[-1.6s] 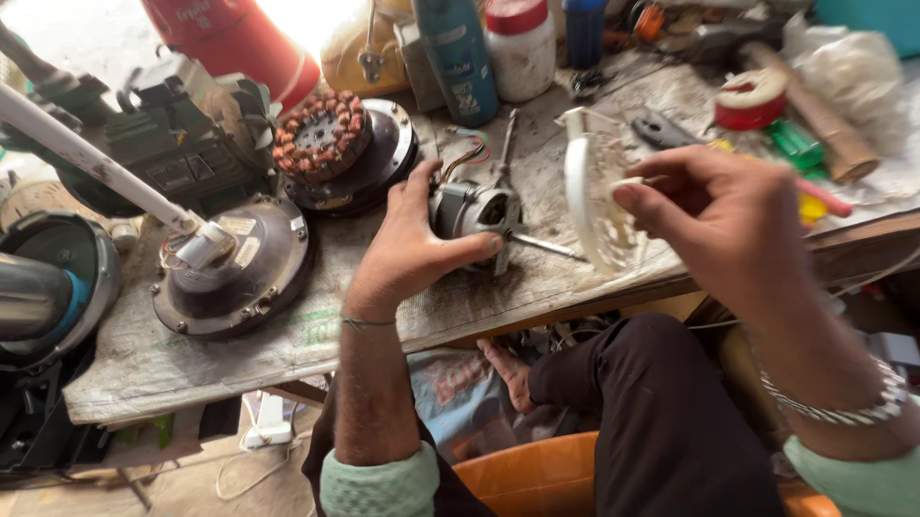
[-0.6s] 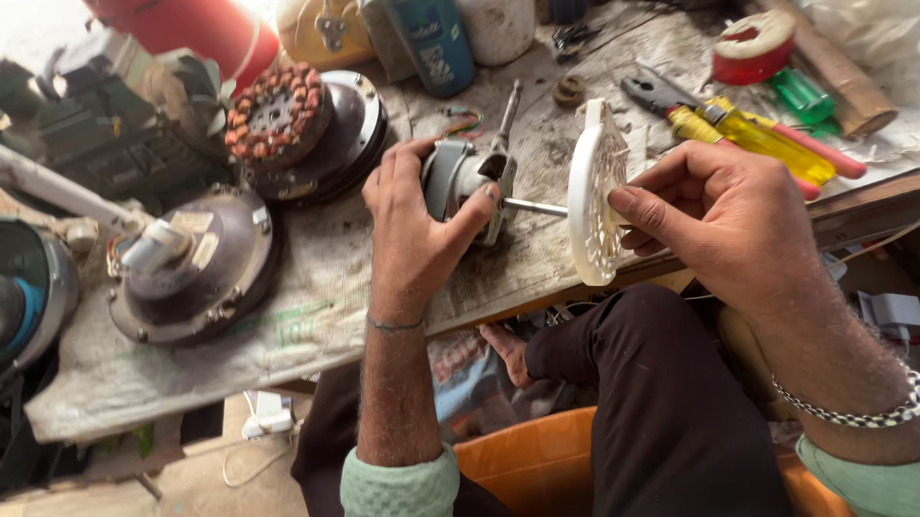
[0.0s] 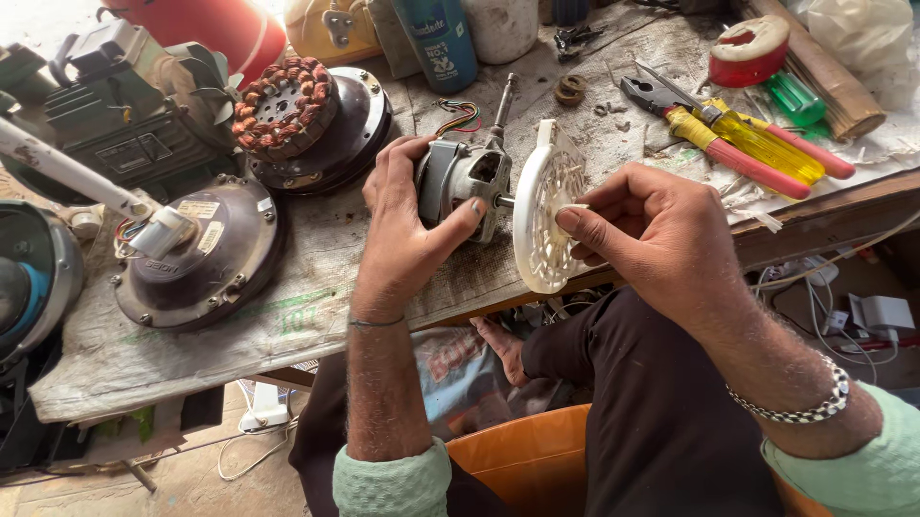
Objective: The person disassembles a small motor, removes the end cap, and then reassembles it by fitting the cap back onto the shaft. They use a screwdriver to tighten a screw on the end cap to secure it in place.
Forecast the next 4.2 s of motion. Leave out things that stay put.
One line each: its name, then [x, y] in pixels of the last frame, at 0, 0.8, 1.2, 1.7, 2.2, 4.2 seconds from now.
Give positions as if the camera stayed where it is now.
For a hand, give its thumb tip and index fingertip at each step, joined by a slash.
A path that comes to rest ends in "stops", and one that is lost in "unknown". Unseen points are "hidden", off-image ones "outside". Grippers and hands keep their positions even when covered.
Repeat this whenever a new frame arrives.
small metal fan motor with shaft: [463, 187] [451, 189] [456, 179] [452, 201] [484, 206] [488, 149]
white slotted plastic end cap: [548, 213] [501, 192] [505, 184] [514, 184] [485, 147] hidden
left hand: [478, 211]/[435, 144] [439, 209]/[429, 142] [473, 258]/[435, 133] [516, 254]/[459, 140] [529, 237]/[478, 139] [542, 182]/[420, 109]
right hand: [571, 219]/[581, 216] [509, 217]/[531, 185] [519, 215]/[528, 173] [527, 212]/[542, 166] [471, 136]/[503, 104] unknown

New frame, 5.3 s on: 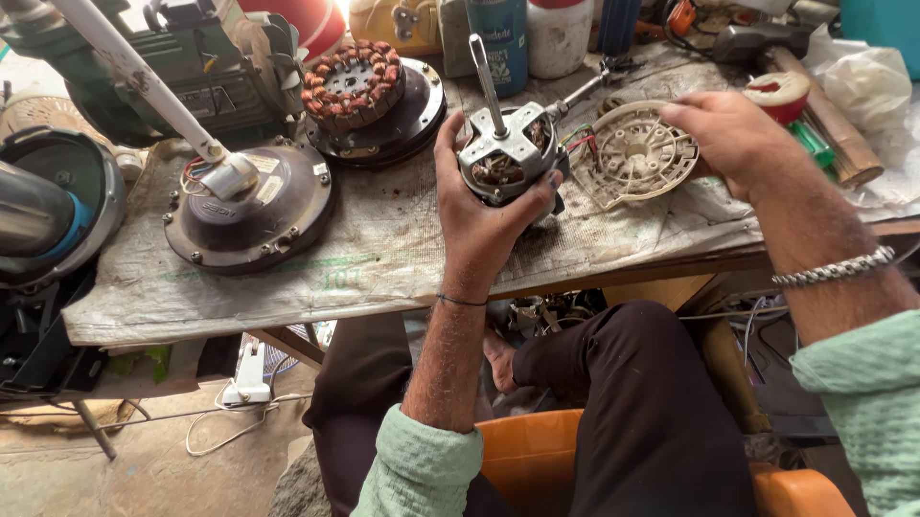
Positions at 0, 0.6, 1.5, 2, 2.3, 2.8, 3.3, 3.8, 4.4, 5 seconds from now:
small metal fan motor with shaft: [507, 151] [508, 153] [510, 157] [508, 170] [509, 184] [528, 188] [521, 193] [527, 178] [527, 156] [520, 155]
white slotted plastic end cap: [638, 152] [659, 125] [658, 14] [488, 38] [506, 108] [528, 131] [526, 138] [536, 83] [661, 94] [736, 101]
left hand: [555, 182]/[463, 113] [553, 185]/[463, 114] [554, 190]/[476, 116] [564, 192]/[473, 112] [577, 195]/[492, 114] [576, 202]/[515, 118] [574, 204]/[474, 112] [575, 208]/[467, 111] [568, 196]/[458, 114] [567, 195]/[457, 109]
right hand: [661, 116]/[669, 113] [694, 112]/[703, 70] [714, 32]/[727, 42] [481, 127]/[483, 96] [486, 153]/[468, 135] [608, 187]/[609, 69] [600, 196]/[560, 66] [623, 150]/[593, 37] [753, 95]/[789, 32] [739, 145]/[800, 90]

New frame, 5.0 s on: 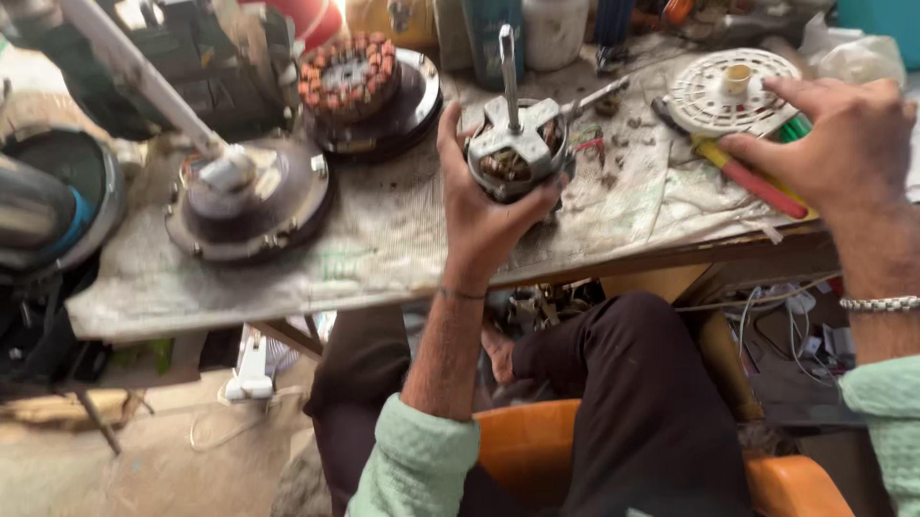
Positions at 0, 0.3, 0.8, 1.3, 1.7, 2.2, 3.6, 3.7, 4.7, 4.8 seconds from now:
small metal fan motor with shaft: [516, 148] [517, 151] [516, 190] [518, 190] [529, 194] [545, 214] [559, 233] stops
white slotted plastic end cap: [733, 92] [694, 10] [534, 118] [527, 133] [546, 157] [560, 196] [568, 223] stops
left hand: [563, 187]/[454, 102] [563, 193]/[456, 105] [566, 197]/[457, 102] [560, 198]/[442, 96] [567, 227]/[479, 120] [584, 270]/[497, 160] [590, 277]/[523, 195] stops
right hand: [736, 136]/[797, 81] [721, 107]/[729, 14] [599, 164]/[562, 79] [601, 171]/[550, 99] [615, 201]/[565, 124] [621, 249]/[590, 164] [582, 309]/[579, 192] stops

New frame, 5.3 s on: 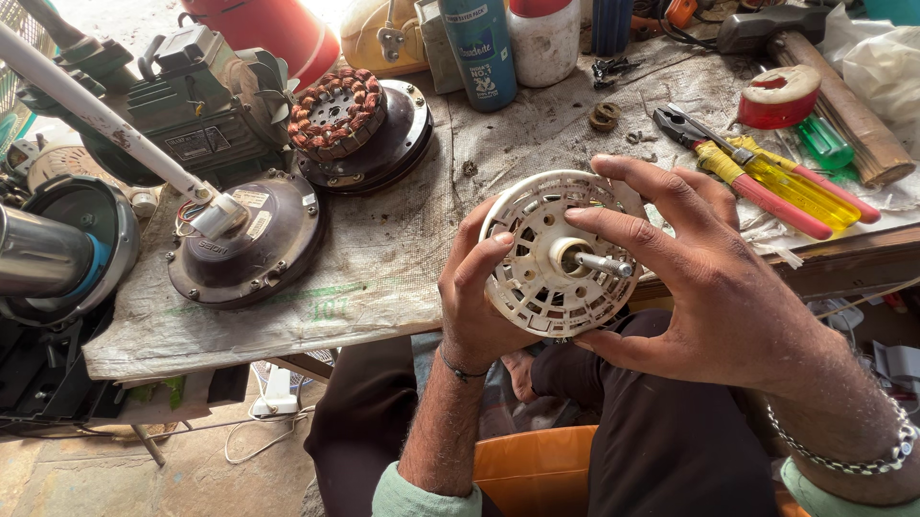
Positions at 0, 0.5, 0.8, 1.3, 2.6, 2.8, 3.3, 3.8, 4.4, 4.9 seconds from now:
small metal fan motor with shaft: [552, 263] [549, 260] [549, 261] [547, 257] [532, 253] [526, 253] [530, 253] [529, 255] [519, 242] [510, 233]
white slotted plastic end cap: [561, 253] [557, 250] [556, 251] [554, 247] [539, 244] [531, 244] [536, 243] [533, 245] [523, 233] [513, 226]
left hand: [590, 302]/[514, 230] [585, 297]/[506, 230] [585, 298]/[502, 229] [588, 304]/[508, 229] [567, 295]/[519, 235] [553, 288]/[511, 232] [556, 288]/[517, 234] [559, 293]/[518, 237] [549, 284]/[502, 222] [540, 271]/[490, 214]
right hand: [580, 344]/[573, 224] [577, 343]/[573, 218] [578, 341]/[570, 224] [580, 338]/[568, 223] [559, 328]/[548, 221] [556, 322]/[541, 221] [559, 326]/[545, 223] [555, 329]/[545, 228] [671, 175]/[685, 136] [616, 190]/[625, 177]

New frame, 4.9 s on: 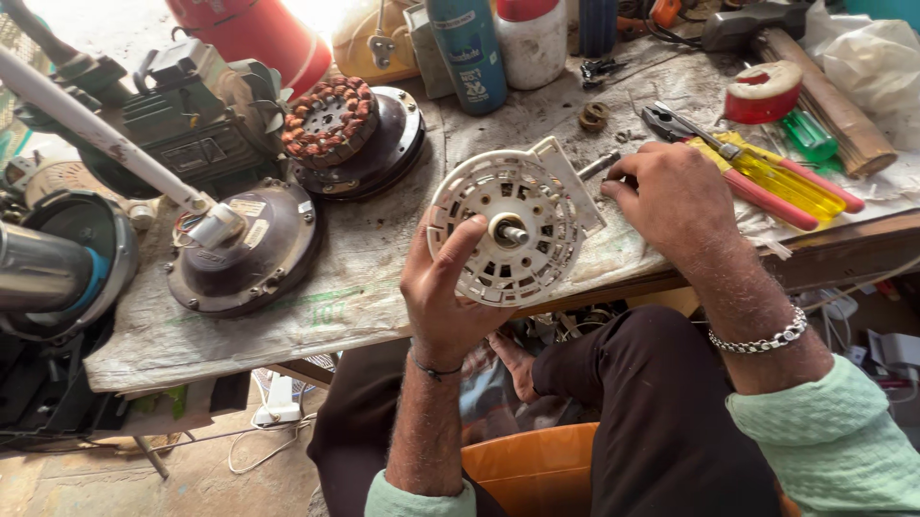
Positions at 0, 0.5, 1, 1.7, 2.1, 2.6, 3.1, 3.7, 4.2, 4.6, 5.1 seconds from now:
small metal fan motor with shaft: [505, 234] [519, 231] [529, 234] [537, 236] [530, 235] [523, 233] [493, 217] [483, 210] [489, 209] stops
white slotted plastic end cap: [507, 227] [522, 221] [535, 224] [543, 227] [537, 226] [528, 225] [496, 205] [485, 196] [491, 195] stops
green-handled screwdriver: [808, 135] [808, 135] [808, 135] [808, 135] [808, 135] [808, 135] [808, 135] [808, 135] [794, 133] [885, 51] [859, 59]
red tape roll with one dusty side: [762, 92] [762, 92] [762, 92] [762, 92] [762, 92] [762, 92] [762, 92] [762, 92] [762, 92] [692, 88] [710, 82]
small metal screw: hidden [639, 184] [554, 261] [561, 264] [554, 260] [546, 261] hidden hidden hidden hidden hidden
left hand: [535, 271]/[484, 216] [553, 273]/[495, 211] [565, 278]/[514, 214] [562, 277]/[525, 217] [566, 278]/[516, 217] [560, 278]/[506, 214] [540, 248]/[473, 194] [532, 244]/[465, 185] stops
right hand: [609, 188]/[617, 175] [651, 193]/[649, 169] [571, 279]/[564, 250] [581, 277]/[570, 250] [573, 277]/[566, 247] [571, 297]/[556, 257] [680, 201]/[670, 162] [788, 153]/[812, 134] [773, 146]/[831, 156] outside/[896, 32] [867, 69]/outside

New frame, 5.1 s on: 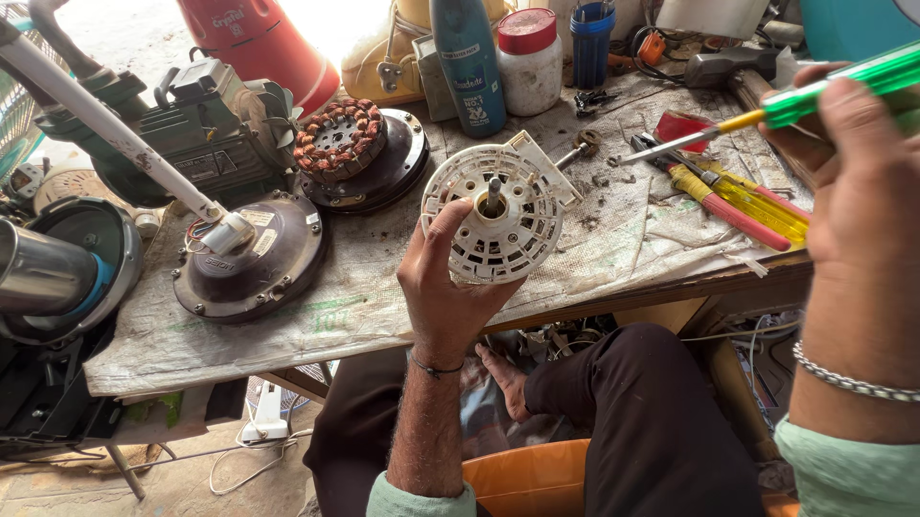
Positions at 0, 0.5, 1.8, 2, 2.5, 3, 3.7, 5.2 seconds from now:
small metal fan motor with shaft: [492, 224] [491, 223] [498, 224] [497, 224] [503, 229] [511, 232] [513, 233] [521, 222]
white slotted plastic end cap: [493, 211] [492, 212] [500, 212] [498, 212] [505, 219] [514, 222] [515, 223] [524, 209]
green-handled screwdriver: [812, 101] [715, 145] [755, 139] [755, 139] [755, 139] [755, 139] [755, 139] hidden
yellow-handled screwdriver: [747, 204] [747, 204] [781, 156] [804, 155] [802, 284] [782, 292] [783, 287] [673, 178]
small metal screw: hidden hidden [520, 239] [519, 239] [532, 250] [545, 250] [545, 250] [537, 242]
left hand: [532, 257]/[472, 201] [533, 257]/[471, 201] [539, 258]/[479, 199] [538, 260]/[479, 200] [540, 261]/[487, 206] [543, 264]/[498, 208] [544, 268]/[500, 210] [550, 251]/[507, 195]
right hand: [831, 109]/[876, 65] [722, 154]/[752, 139] [739, 161]/[777, 137] [772, 177]/[786, 161] [687, 301]/outside [677, 302]/[843, 255] [679, 293]/[821, 238] [595, 208]/[684, 66]

